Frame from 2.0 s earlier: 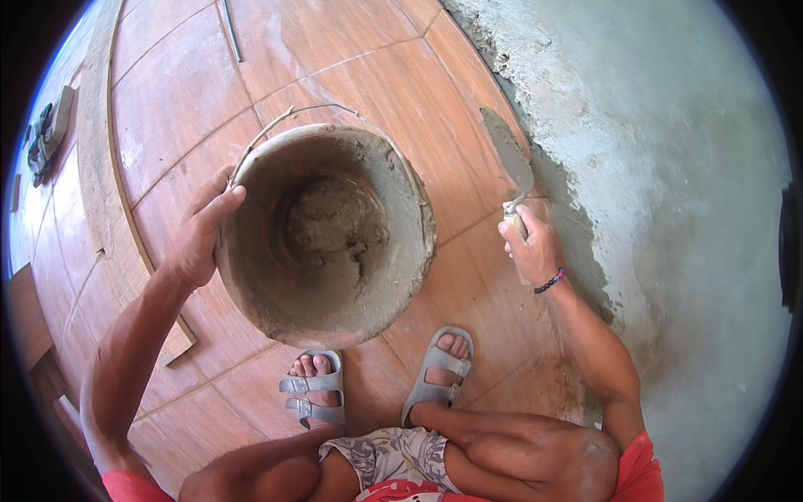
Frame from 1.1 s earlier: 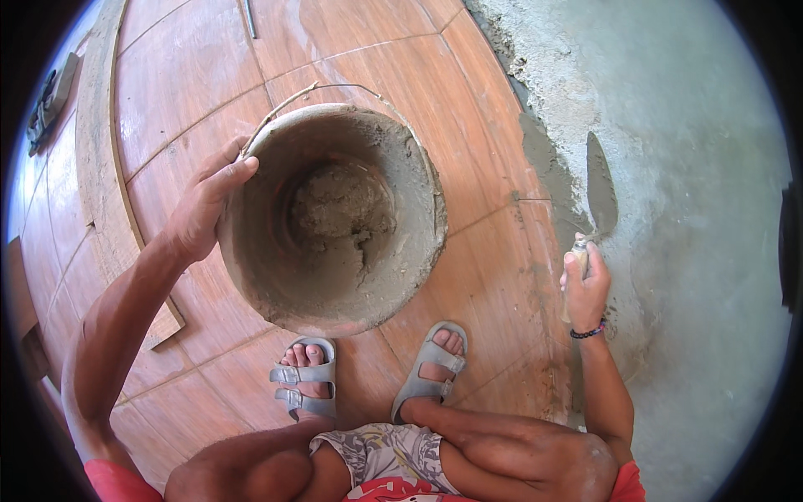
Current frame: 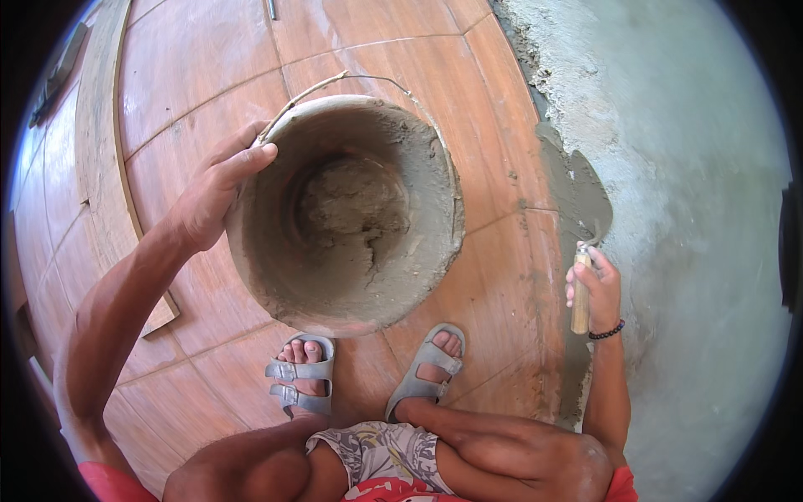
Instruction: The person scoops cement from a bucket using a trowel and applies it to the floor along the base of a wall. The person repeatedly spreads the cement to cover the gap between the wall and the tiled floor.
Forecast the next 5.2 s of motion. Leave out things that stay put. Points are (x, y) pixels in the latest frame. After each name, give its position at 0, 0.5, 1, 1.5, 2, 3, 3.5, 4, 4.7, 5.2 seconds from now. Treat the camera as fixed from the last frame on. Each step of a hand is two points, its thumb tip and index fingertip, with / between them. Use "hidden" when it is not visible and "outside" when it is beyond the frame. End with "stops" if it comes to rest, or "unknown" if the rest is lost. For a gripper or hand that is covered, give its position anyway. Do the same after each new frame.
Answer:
cement bucket with wire handle: (345, 215) (341, 214) (340, 216) (342, 216) (342, 216) (372, 216) (379, 229) (385, 248) (395, 244) (419, 262)
trowel with wooden handle: (587, 220) (549, 212) (575, 179) (578, 219) (612, 239) (581, 277) (582, 288) (491, 275) (454, 264) (434, 266)
left hand: (271, 140)/(288, 129) (266, 140)/(282, 129) (271, 143)/(289, 136) (269, 140)/(284, 129) (267, 142)/(281, 127) (303, 131)/(322, 120) (369, 147)/(371, 135) (400, 178)/(395, 155) (406, 170)/(400, 156) (460, 187)/(444, 170)
right hand: (576, 264)/(576, 246) (533, 253)/(541, 228) (575, 213)/(570, 204) (566, 267)/(568, 241) (603, 286)/(599, 266) (572, 317)/(569, 305) (575, 339)/(576, 315) (541, 316)/(545, 279) (525, 258)/(515, 238) (471, 291)/(454, 263)

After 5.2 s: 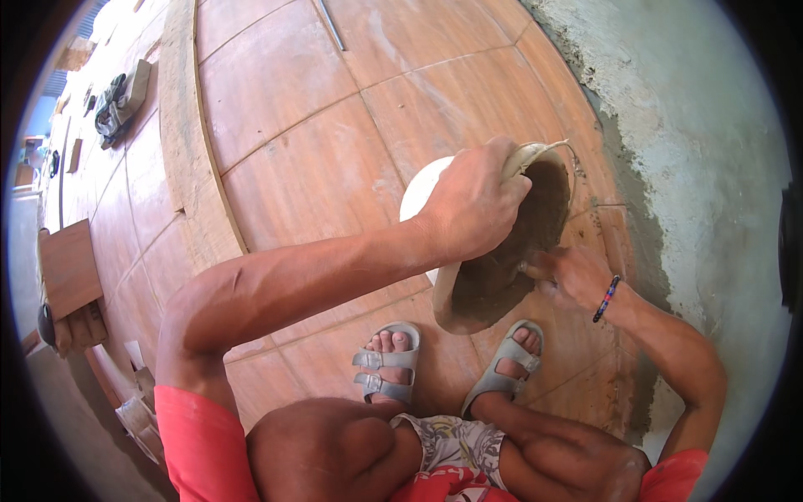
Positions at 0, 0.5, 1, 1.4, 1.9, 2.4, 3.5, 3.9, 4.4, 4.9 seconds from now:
cement bucket with wire handle: (494, 247) (459, 209) (438, 223) (438, 224) (438, 223) (438, 223) (426, 220) (428, 219) (421, 222) (405, 228)
trowel with wooden handle: (512, 261) (527, 267) (585, 167) (585, 139) (604, 149) (644, 193) (626, 158) (618, 121) (645, 122) (614, 163)
left hand: (523, 180)/(510, 169) (422, 149)/(425, 144) (360, 181)/(374, 168) (357, 183)/(368, 169) (357, 179)/(371, 168) (360, 181)/(373, 172) (371, 173)/(383, 168) (376, 173)/(386, 164) (372, 176)/(382, 166) (351, 180)/(364, 171)
right hand: (546, 284)/(530, 257) (545, 311)/(544, 278) (575, 209)/(573, 209) (568, 178)/(565, 179) (593, 181)/(584, 183) (636, 225)/(630, 230) (619, 206)/(619, 201) (615, 154)/(616, 155) (644, 160)/(642, 162) (610, 203)/(610, 200)

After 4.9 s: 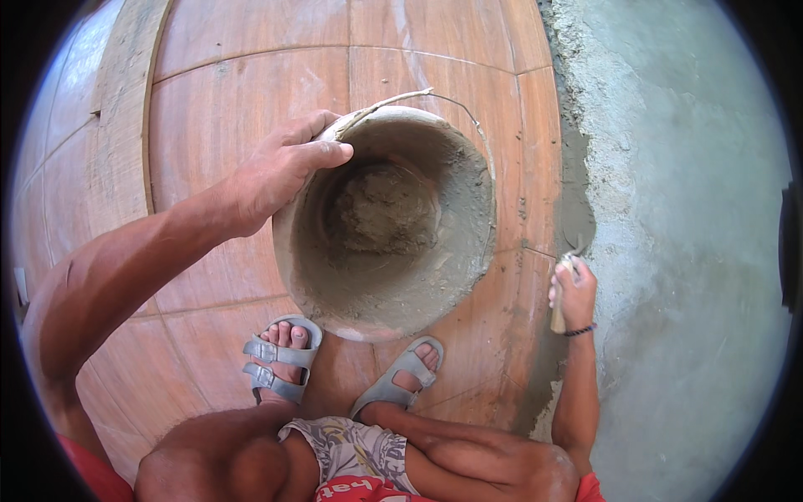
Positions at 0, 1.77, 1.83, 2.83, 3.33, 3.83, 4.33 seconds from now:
cement bucket with wire handle: (383, 223) (461, 218) (462, 220) (476, 222) (414, 189) (401, 192) (402, 193)
trowel with wooden handle: (575, 231) (506, 261) (505, 259) (442, 259) (486, 229) (549, 162) (568, 163)
left hand: (351, 147)/(358, 140) (469, 164)/(470, 147) (477, 169)/(476, 150) (511, 164)/(503, 151) (368, 116)/(377, 105) (323, 137)/(338, 118) (323, 130)/(337, 113)
right hand: (557, 263)/(556, 260) (555, 311)/(557, 288) (560, 298)/(560, 279) (481, 288)/(474, 257) (495, 278)/(498, 247) (523, 194)/(523, 193) (544, 186)/(535, 178)

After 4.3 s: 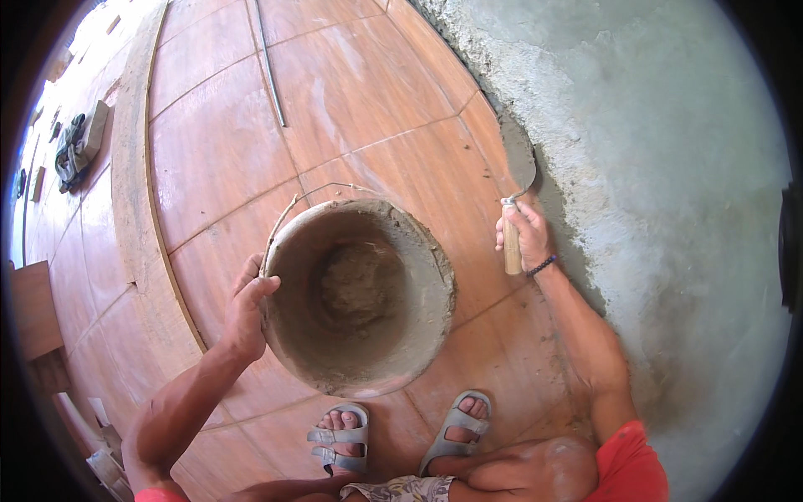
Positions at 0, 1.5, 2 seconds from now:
trowel with wooden handle: (522, 172) (586, 224) (534, 157)
left hand: (273, 280)/(281, 257) (291, 278)/(300, 243) (294, 280)/(303, 241)
right hand: (507, 209)/(499, 203) (587, 262)/(580, 259) (534, 185)/(534, 191)

